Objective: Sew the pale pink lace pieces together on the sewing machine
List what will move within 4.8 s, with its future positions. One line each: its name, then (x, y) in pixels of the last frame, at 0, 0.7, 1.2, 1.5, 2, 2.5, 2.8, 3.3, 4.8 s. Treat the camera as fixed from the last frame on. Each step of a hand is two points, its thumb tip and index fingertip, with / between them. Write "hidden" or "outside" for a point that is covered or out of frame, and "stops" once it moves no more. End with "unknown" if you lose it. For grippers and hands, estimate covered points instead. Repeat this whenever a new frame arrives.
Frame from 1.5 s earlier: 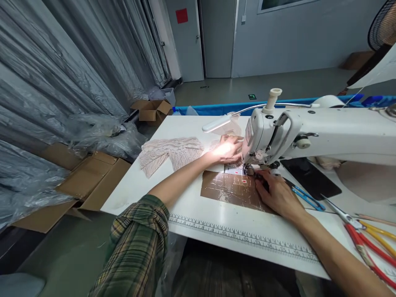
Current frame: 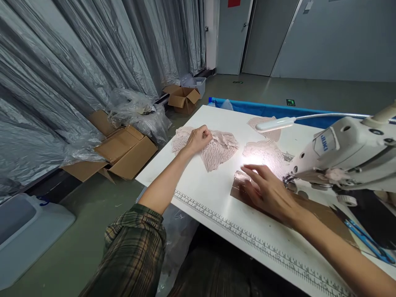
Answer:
pale pink lace piece: (212, 144) (147, 141) (217, 240) (253, 245) (289, 253) (271, 202) (277, 205) (272, 207) (260, 206)
left hand: (210, 138)/(208, 139) (135, 123)/(130, 132) (233, 230)/(220, 219) (279, 278)/(267, 238) (275, 238)/(268, 231) (258, 182)/(253, 174) (265, 185)/(261, 177) (282, 182)/(272, 190) (264, 184)/(259, 172)
right hand: (247, 181)/(239, 170) (225, 153)/(222, 145) (225, 228)/(213, 185) (264, 253)/(251, 238) (365, 238)/(341, 236) unknown

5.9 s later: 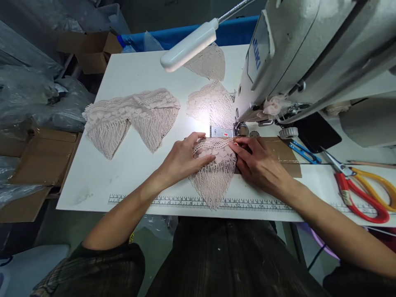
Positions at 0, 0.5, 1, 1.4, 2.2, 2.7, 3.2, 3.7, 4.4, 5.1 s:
left hand: (215, 157)/(207, 137) (216, 160)/(205, 136) (210, 155)/(206, 137) (211, 155)/(206, 137) (211, 152)/(209, 139) (225, 163)/(228, 155) (224, 164)/(230, 153) (229, 156)/(232, 145) (227, 148)/(233, 136) (227, 149)/(236, 137)
right hand: (240, 158)/(230, 146) (239, 158)/(230, 144) (238, 159)/(229, 146) (239, 158)/(228, 146) (240, 160)/(226, 157) (249, 151)/(233, 147) (246, 165)/(229, 164) (245, 161)/(231, 155) (245, 158)/(233, 150) (245, 158)/(233, 149)

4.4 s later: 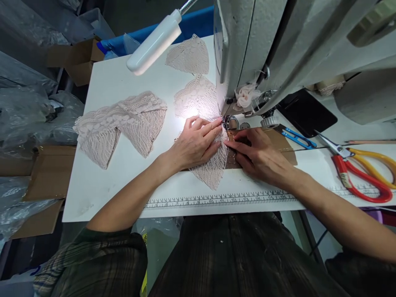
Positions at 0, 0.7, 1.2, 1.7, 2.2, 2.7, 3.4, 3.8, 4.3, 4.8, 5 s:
pale pink lace piece: (210, 165) (211, 164) (212, 163) (213, 160) (211, 152) (205, 142) (210, 145) (210, 145) (209, 140) stops
left hand: (219, 144)/(224, 131) (218, 145)/(226, 131) (220, 145)/(225, 132) (221, 140)/(225, 127) (215, 134)/(217, 123) (212, 166)/(209, 167) (212, 146)/(223, 142) (206, 148)/(225, 144) (212, 156)/(223, 155) (216, 162)/(220, 163) (216, 164)/(218, 163)
right hand: (237, 153)/(225, 146) (237, 152)/(225, 145) (238, 153)/(222, 146) (236, 149)/(223, 140) (243, 142)/(232, 130) (254, 149)/(240, 141) (226, 155)/(222, 143) (218, 173)/(215, 167) (242, 155)/(231, 156) (236, 144)/(224, 137) (236, 143)/(224, 137)

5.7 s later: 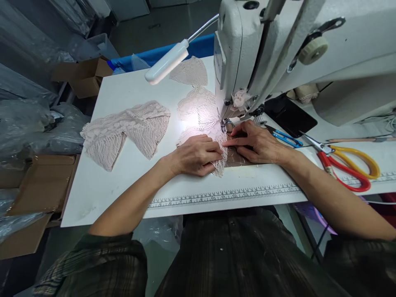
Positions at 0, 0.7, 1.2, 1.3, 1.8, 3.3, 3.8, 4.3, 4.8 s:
left hand: (214, 160)/(221, 162) (219, 159)/(221, 155) (216, 157)/(221, 155) (216, 157)/(220, 156) (221, 158)/(222, 158) (222, 161)/(225, 161) (221, 160)/(221, 162) (217, 155)/(221, 157) (220, 153)/(220, 155)
right hand: (237, 147)/(224, 146) (241, 137)/(228, 132) (238, 146)/(224, 145) (237, 146)/(224, 145) (239, 142)/(225, 139) (238, 144)/(223, 144) (237, 148)/(224, 149) (236, 146)/(224, 142) unknown

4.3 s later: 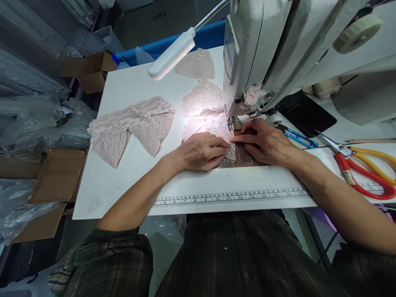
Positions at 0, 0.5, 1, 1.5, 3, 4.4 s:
pale pink lace piece: (210, 130) (210, 128) (211, 127) (211, 129) (207, 121) (205, 112)
left hand: (223, 155)/(227, 157) (227, 152)/(226, 154) (228, 153)/(227, 154) (227, 151)/(227, 153) (224, 150)/(227, 145) (225, 147)/(227, 131)

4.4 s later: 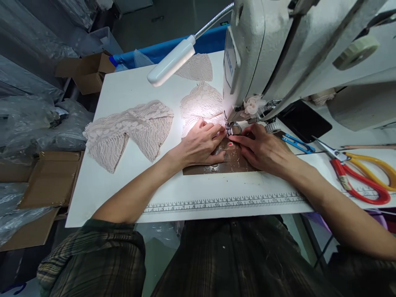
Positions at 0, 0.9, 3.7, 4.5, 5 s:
pale pink lace piece: (204, 116) (204, 113) (195, 144) (197, 150) (196, 150)
blue thread snips: (297, 144) (297, 144) (297, 144) (292, 146) (244, 140)
left hand: (224, 152)/(226, 135) (224, 148)/(226, 131) (217, 133)/(213, 129) (222, 134)/(221, 124) (221, 137)/(218, 124)
right hand: (239, 147)/(230, 138) (249, 131)/(246, 134) (282, 122)/(272, 119) (289, 147)/(290, 149) (241, 133)/(247, 150)

